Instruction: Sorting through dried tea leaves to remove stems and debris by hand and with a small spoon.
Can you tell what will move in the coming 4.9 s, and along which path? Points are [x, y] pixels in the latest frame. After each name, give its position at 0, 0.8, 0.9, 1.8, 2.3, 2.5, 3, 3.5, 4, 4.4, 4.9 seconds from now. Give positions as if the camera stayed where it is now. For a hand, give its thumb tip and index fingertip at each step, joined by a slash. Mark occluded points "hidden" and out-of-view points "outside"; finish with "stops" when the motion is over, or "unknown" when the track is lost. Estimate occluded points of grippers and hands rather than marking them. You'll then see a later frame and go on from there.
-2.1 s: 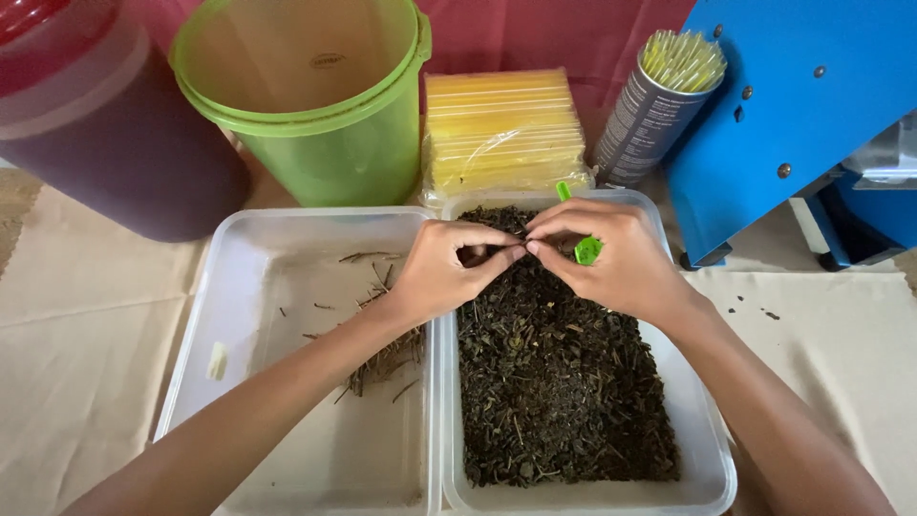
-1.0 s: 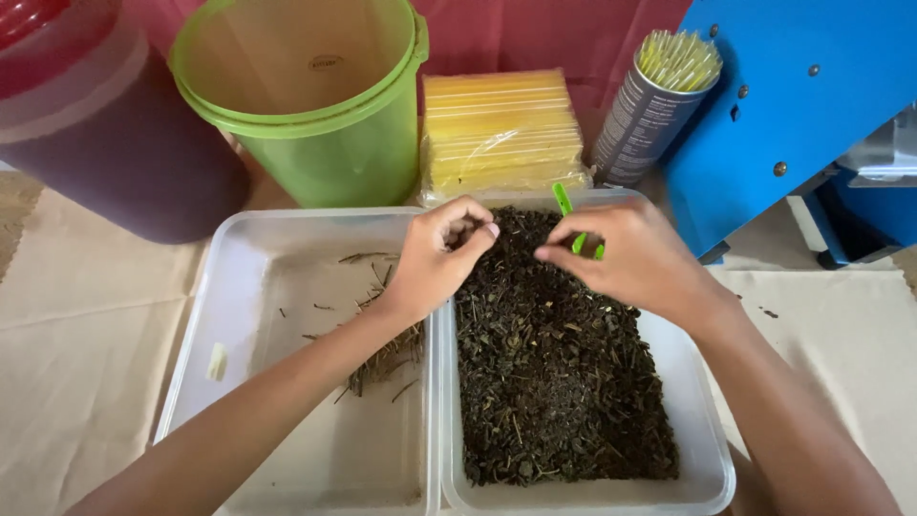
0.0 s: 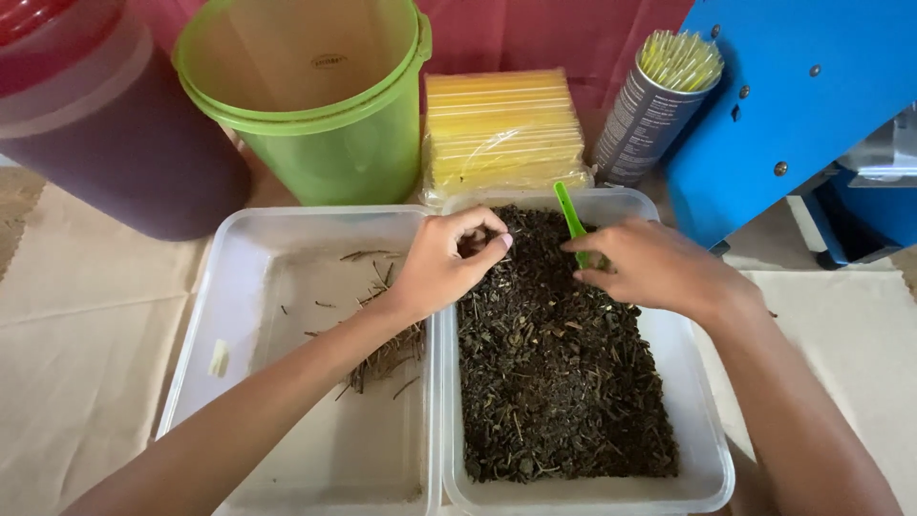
small green plastic spoon: [577, 229] [577, 229] [577, 229] [586, 244] [599, 212] [584, 226] [559, 228] [608, 223] [585, 270] [572, 251] [594, 243]
right hand: [581, 278]/[569, 256] [539, 281]/[518, 272] [552, 267]/[528, 260] [562, 227]/[579, 221] [598, 197]/[608, 187] [570, 213]/[587, 225] [557, 229]/[556, 232] [601, 215]/[608, 212] [567, 275]/[562, 244] [572, 235]/[568, 226] [589, 227]/[589, 167]

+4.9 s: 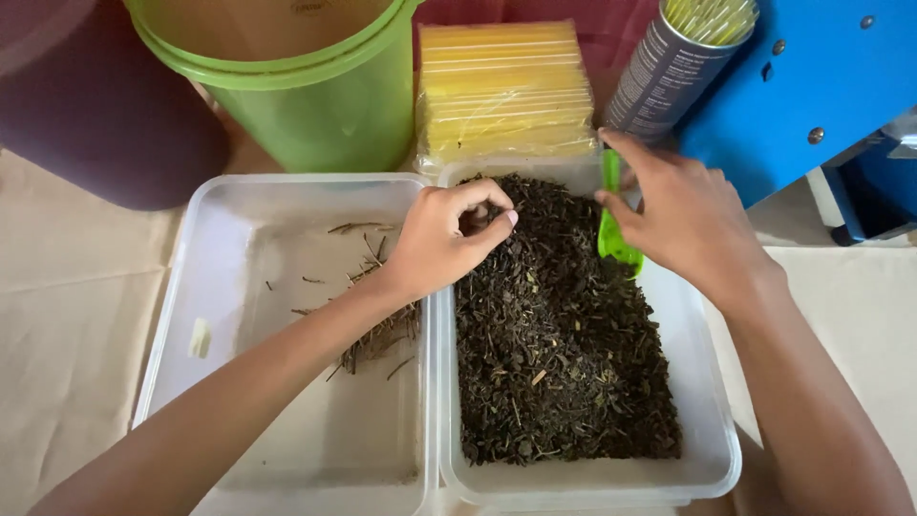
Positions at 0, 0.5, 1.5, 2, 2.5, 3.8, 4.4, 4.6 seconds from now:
small green plastic spoon: [613, 218] [612, 181] stops
small brown tea stem: hidden hidden hidden [531, 248] [529, 249] [524, 222] stops
left hand: [512, 216]/[513, 224] [513, 216]/[515, 222] [511, 218]/[517, 227] [512, 215]/[516, 226] [513, 214]/[518, 221] [522, 229]/[531, 220] stops
right hand: [599, 199]/[601, 131] [547, 254]/[539, 234] [549, 254]/[532, 250] [547, 253]/[539, 263] [542, 255]/[535, 249] [539, 224]/[530, 218] stops

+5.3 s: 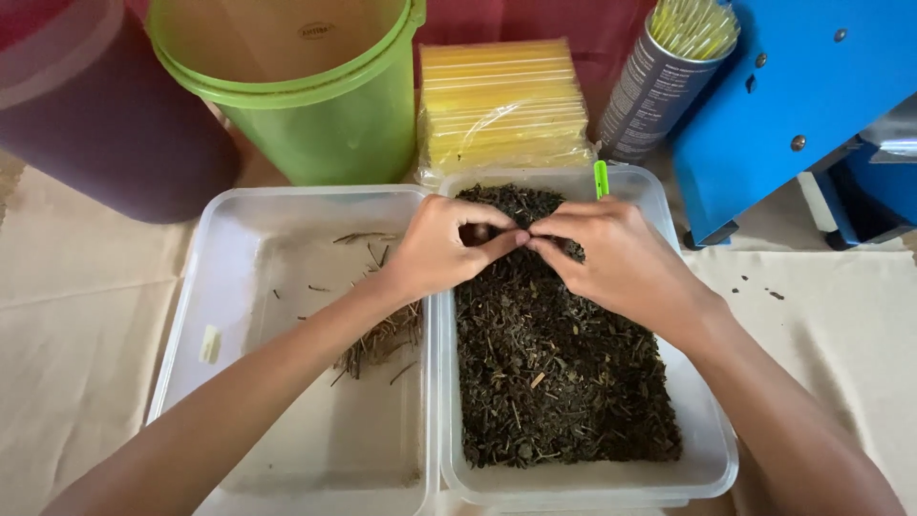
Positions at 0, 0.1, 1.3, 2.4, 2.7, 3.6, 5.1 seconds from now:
small green plastic spoon: [602, 191] [602, 191] [602, 191] [605, 236] [590, 197] [594, 189] [543, 322]
small brown tea stem: [526, 235] [528, 234] [390, 264] hidden hidden hidden hidden
left hand: [523, 232]/[528, 229] [524, 230]/[527, 226] [386, 280]/[391, 277] [535, 194]/[464, 234] [513, 187]/[475, 250] [491, 182]/[475, 257] [504, 208]/[471, 254]
right hand: [538, 245]/[527, 242] [539, 246]/[530, 243] [390, 287]/[398, 290] [582, 221]/[618, 228] [574, 193]/[592, 191] [588, 178]/[582, 171] [582, 341]/[554, 320]

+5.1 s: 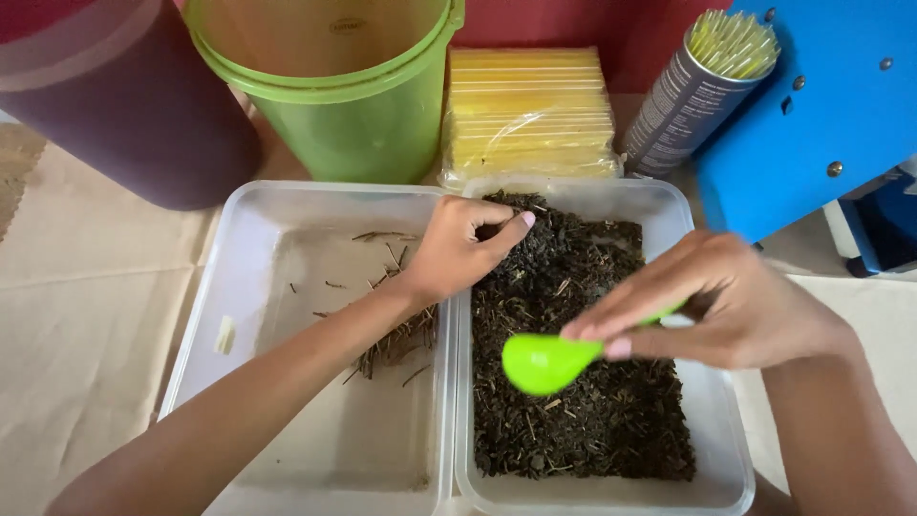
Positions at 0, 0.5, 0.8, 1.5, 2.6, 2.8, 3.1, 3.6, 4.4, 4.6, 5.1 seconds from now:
small green plastic spoon: [590, 341] [586, 425] [565, 431] [595, 311] [600, 349] [596, 314] [615, 363] [559, 381] [572, 301] [589, 279] [639, 232]
left hand: [533, 218]/[496, 262] [536, 217]/[485, 258] [534, 217]/[492, 263] [523, 206]/[479, 252] [521, 208]/[478, 258] [520, 210]/[474, 256] [519, 208]/[470, 250] [516, 206]/[474, 259] [519, 210]/[473, 253] [519, 211]/[479, 256] [520, 212]/[472, 252]
right hand: [614, 358]/[588, 337] [592, 444]/[544, 433] [573, 445]/[595, 456] [604, 334]/[589, 326] [603, 360]/[596, 362] [596, 332]/[589, 324] [635, 376]/[629, 378] [566, 392]/[561, 390] [578, 310]/[556, 298] [589, 294]/[572, 274] [630, 264]/[615, 213]

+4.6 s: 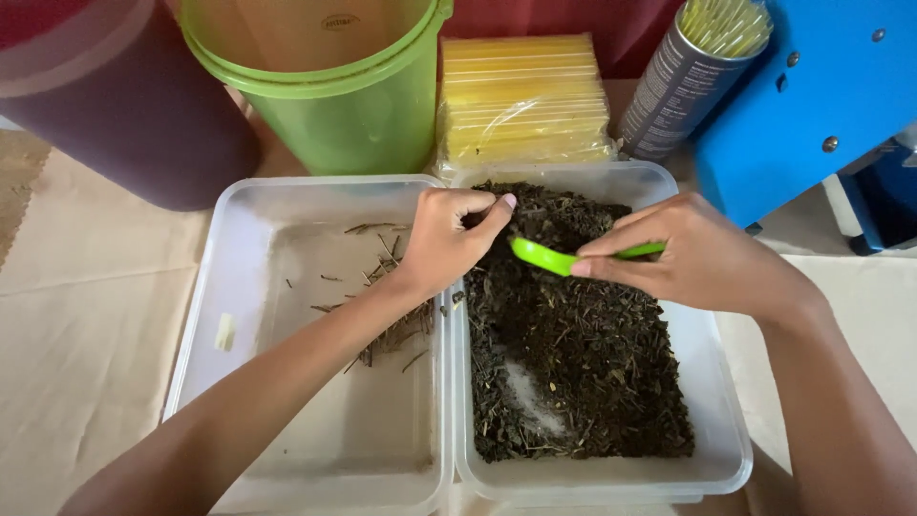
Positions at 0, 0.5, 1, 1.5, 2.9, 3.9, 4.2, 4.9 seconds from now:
small green plastic spoon: [580, 262] [628, 214] [640, 170] [594, 226] [573, 206] [631, 327] [616, 285] [632, 202]
left hand: [512, 198]/[473, 244] [513, 198]/[466, 239] [514, 199]/[472, 246] [514, 200]/[472, 246] [512, 197]/[479, 253] [518, 203]/[474, 249] [518, 203]/[470, 245] [526, 211]/[490, 255]
right hand: [581, 278]/[565, 258] [622, 247]/[606, 196] [650, 166]/[662, 159] [605, 253]/[588, 218] [582, 211]/[561, 200] [600, 315]/[616, 333] [599, 279]/[596, 283] [639, 187]/[642, 192]

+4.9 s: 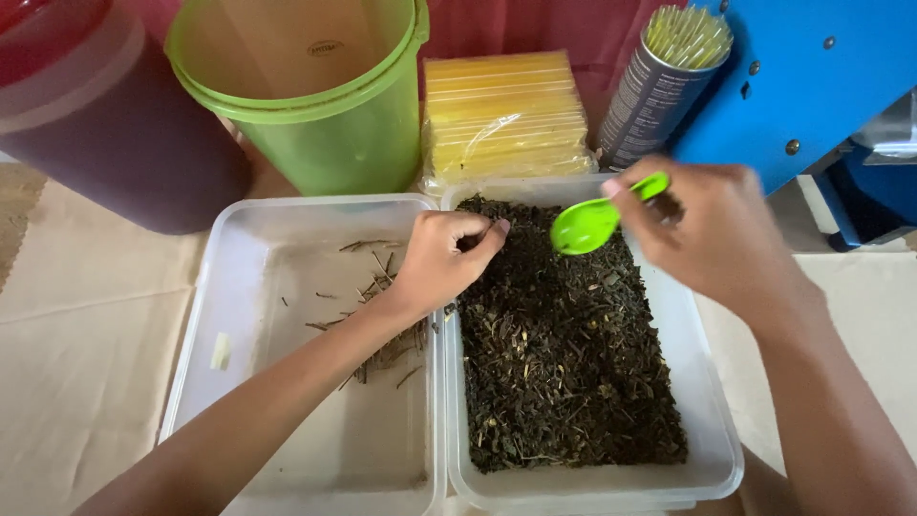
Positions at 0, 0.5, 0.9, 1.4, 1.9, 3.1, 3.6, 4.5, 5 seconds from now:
small green plastic spoon: [608, 212] [627, 220] [596, 226] [607, 203] [597, 246] [510, 301] [607, 409] [666, 275] [606, 212]
left hand: [507, 225]/[473, 270] [504, 224]/[464, 269] [500, 219]/[465, 271] [499, 219]/[462, 268] [506, 224]/[461, 262] [480, 194]/[478, 236] [506, 224]/[470, 271] [532, 306]/[538, 290] [527, 264]/[538, 255]
right hand: [612, 198]/[617, 203] [621, 197]/[637, 230] [576, 221]/[578, 248] [592, 207]/[582, 224] [610, 267]/[584, 237] [536, 319]/[501, 299] [638, 403]/[601, 412] [655, 254]/[622, 230] [607, 213]/[576, 171]

